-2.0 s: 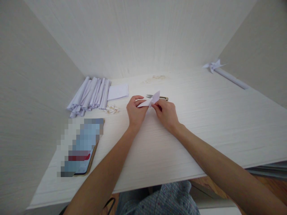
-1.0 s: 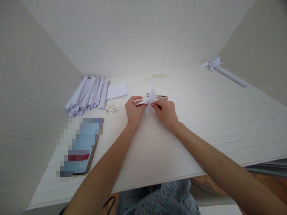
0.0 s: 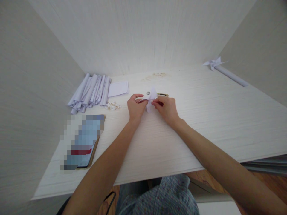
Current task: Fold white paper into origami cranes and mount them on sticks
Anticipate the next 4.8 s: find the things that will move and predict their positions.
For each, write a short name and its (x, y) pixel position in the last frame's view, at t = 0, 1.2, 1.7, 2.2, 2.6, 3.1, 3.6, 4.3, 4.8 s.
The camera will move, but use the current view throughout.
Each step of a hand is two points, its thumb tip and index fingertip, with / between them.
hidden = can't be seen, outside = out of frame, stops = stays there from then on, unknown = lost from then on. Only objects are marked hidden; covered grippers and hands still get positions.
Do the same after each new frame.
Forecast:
left hand: (147, 101)/(144, 96) (148, 101)/(145, 97) (148, 101)/(145, 97) (148, 101)/(145, 97) (152, 100)/(151, 96) (149, 99)/(154, 95) (149, 99)/(154, 99) (149, 102)/(154, 99) (150, 101)/(154, 102)

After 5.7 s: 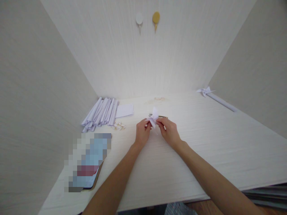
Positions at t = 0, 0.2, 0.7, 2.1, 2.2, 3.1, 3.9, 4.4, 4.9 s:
white folded paper pinwheel head: (154, 119) (154, 119) (155, 121) (159, 122) (159, 123) (156, 122) stops
right hand: (158, 123)/(154, 123) (159, 122)/(155, 123) (159, 121)/(158, 125) (157, 122)/(160, 125) (156, 123)/(160, 125) (158, 119)/(159, 127) (157, 119)/(158, 124) (161, 120)/(159, 121) (162, 122)/(162, 122)

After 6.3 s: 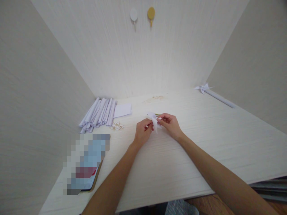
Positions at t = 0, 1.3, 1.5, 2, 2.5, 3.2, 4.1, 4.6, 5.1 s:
right hand: (156, 121)/(158, 120) (159, 120)/(159, 125) (158, 120)/(161, 126) (158, 121)/(159, 126) (156, 122)/(158, 126) (156, 122)/(156, 123) stops

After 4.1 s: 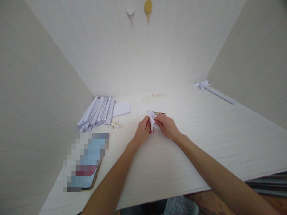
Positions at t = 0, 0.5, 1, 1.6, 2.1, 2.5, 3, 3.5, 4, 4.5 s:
right hand: (155, 121)/(153, 124) (154, 120)/(154, 124) (155, 121)/(154, 123) (151, 124)/(154, 119) (151, 124)/(153, 120) (153, 123)/(154, 121) (157, 118)/(153, 116) (151, 122)/(153, 119) stops

